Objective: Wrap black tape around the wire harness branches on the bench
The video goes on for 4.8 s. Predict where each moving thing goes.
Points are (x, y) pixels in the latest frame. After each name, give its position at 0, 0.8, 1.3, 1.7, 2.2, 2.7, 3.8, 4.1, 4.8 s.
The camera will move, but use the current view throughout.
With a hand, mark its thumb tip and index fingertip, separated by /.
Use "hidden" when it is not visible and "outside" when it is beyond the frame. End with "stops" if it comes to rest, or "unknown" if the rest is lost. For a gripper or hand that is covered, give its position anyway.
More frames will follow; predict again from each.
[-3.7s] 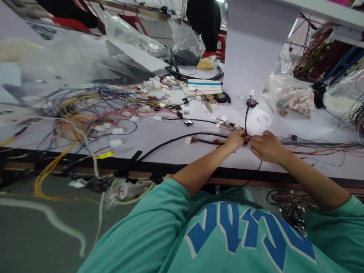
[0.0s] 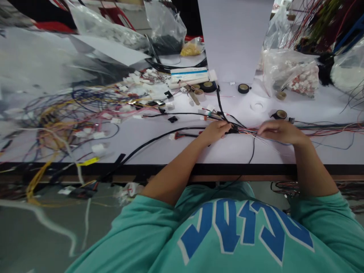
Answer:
wire harness with black branches: (233, 130) (244, 132) (245, 132) (246, 133) (245, 132) stops
left hand: (229, 126)/(230, 134) (249, 134)/(250, 135) (249, 136)/(248, 137) (249, 137)/(249, 137) (249, 135)/(250, 135) (248, 136)/(249, 137) (250, 132)/(248, 138) (251, 133)/(249, 138) (252, 135)/(252, 137)
right hand: (259, 133)/(254, 136) (238, 170)/(237, 173) (265, 135)/(265, 139) (261, 135)/(259, 137) (261, 133)/(260, 136) (259, 132)/(260, 134) (257, 133)/(258, 136) (256, 133)/(257, 136) (258, 138)/(254, 138)

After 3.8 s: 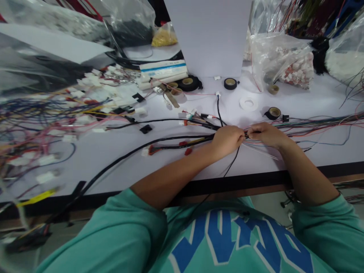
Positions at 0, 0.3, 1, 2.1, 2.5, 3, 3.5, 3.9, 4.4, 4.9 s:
wire harness with black branches: (236, 134) (236, 134) (239, 133) (231, 132) (229, 133) (228, 131) (227, 131) (229, 134) stops
left hand: (242, 135)/(240, 141) (242, 136)/(241, 141) (244, 139)/(244, 141) (214, 91)/(215, 85) (235, 49)/(227, 51) (199, 97)/(209, 69) (218, 127)/(224, 129) (224, 133)/(223, 137) (221, 137)/(224, 140) (218, 141)/(224, 142)
right hand: (249, 137)/(251, 140) (248, 136)/(250, 139) (251, 141)/(247, 141) (254, 139)/(250, 141) (245, 135)/(240, 127) (265, 106)/(263, 110) (271, 104)/(270, 110) (270, 103)/(269, 107) (255, 131)/(253, 131) (252, 126)/(250, 126)

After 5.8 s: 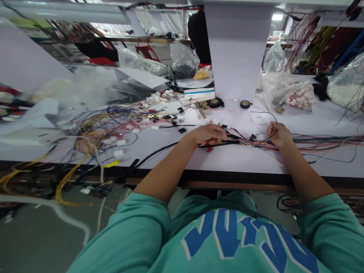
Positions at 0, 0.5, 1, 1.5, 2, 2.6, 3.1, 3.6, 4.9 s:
wire harness with black branches: (242, 141) (243, 141) (243, 141) (239, 142) (216, 142) (213, 141) (214, 140) (217, 141) (234, 139)
left hand: (228, 138)/(224, 139) (243, 132)/(242, 136) (223, 144)/(219, 139) (176, 110)/(179, 110) (162, 120)/(173, 126) (172, 128)/(177, 121) (172, 128)/(178, 122) (176, 128)/(182, 125) (179, 126)/(178, 122)
right hand: (270, 124)/(273, 123) (255, 143)/(253, 140) (255, 134)/(257, 133) (289, 105)/(289, 105) (171, 118)/(173, 124) (187, 123)/(187, 128) (187, 122)/(194, 131) (187, 127)/(189, 133) (233, 141)/(233, 140)

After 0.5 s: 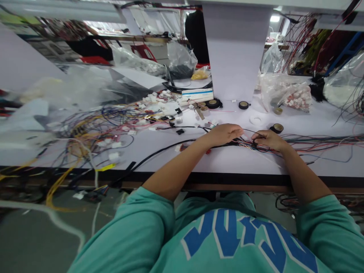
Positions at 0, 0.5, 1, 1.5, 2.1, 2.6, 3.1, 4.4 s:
wire harness with black branches: (242, 142) (242, 142) (238, 143) (216, 144) (213, 143) (214, 142) (217, 142) (233, 140)
left hand: (242, 133)/(241, 137) (222, 146)/(218, 141) (174, 111)/(177, 111) (160, 122)/(171, 127) (170, 129)/(175, 122) (171, 130)/(176, 124) (174, 130)/(181, 126) (177, 127)/(176, 124)
right hand: (254, 143)/(252, 141) (254, 135)/(256, 133) (287, 106)/(288, 107) (170, 120)/(172, 126) (186, 125)/(185, 130) (186, 124)/(193, 132) (186, 128)/(188, 134) (232, 142)/(232, 141)

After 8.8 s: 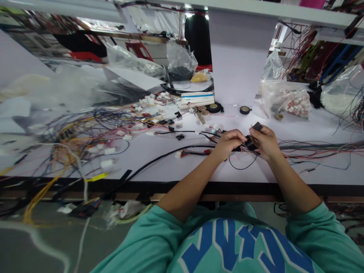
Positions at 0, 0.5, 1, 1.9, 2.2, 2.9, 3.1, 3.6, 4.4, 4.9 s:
wire harness with black branches: (243, 148) (243, 147) (243, 147) (243, 147) (243, 148) (244, 148) (245, 147) (245, 148) (252, 151) (253, 151)
black tape roll: (250, 143) (241, 128) (236, 129) (239, 130) (238, 130) (245, 142) (237, 139) (240, 129) (245, 149) (251, 125)
left hand: (243, 143)/(243, 141) (241, 138)/(238, 143) (244, 125)/(242, 137) (241, 138)/(238, 142) (243, 128)/(239, 134) (244, 139)/(243, 137) (243, 139)/(243, 140) (243, 136)/(245, 140) (255, 163)/(252, 144) (251, 131)/(253, 134)
right hand: (249, 130)/(254, 133) (242, 133)/(248, 135) (243, 134)/(247, 136) (241, 136)/(246, 136) (243, 135)/(248, 136) (248, 132)/(254, 135) (246, 134)/(252, 135) (242, 134)/(248, 135) (253, 126)/(257, 132) (261, 124)/(262, 130)

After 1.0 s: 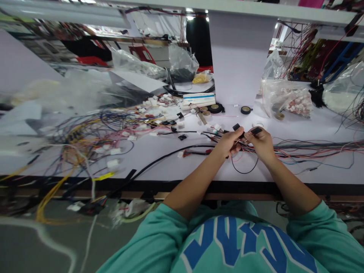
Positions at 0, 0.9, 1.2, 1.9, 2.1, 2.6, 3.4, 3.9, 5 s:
wire harness with black branches: (243, 146) (244, 147) (244, 147) (245, 147) (246, 147) (246, 147) (253, 151) (253, 150) (249, 153)
black tape roll: (237, 129) (240, 129) (239, 129) (246, 141) (238, 139) (241, 129) (246, 148) (251, 124) (257, 137)
left hand: (244, 125)/(243, 137) (242, 137)/(239, 142) (244, 128)/(240, 134) (245, 139)/(244, 137) (244, 139)/(244, 140) (244, 136)/(246, 140) (256, 162)/(253, 143) (252, 131)/(253, 134) (258, 133)/(253, 130)
right hand: (243, 133)/(248, 136) (242, 135)/(247, 135) (244, 134)/(249, 136) (249, 132)/(254, 134) (247, 133)/(253, 135) (243, 134)/(249, 135) (254, 126)/(258, 132) (261, 124)/(263, 129) (252, 120)/(259, 124)

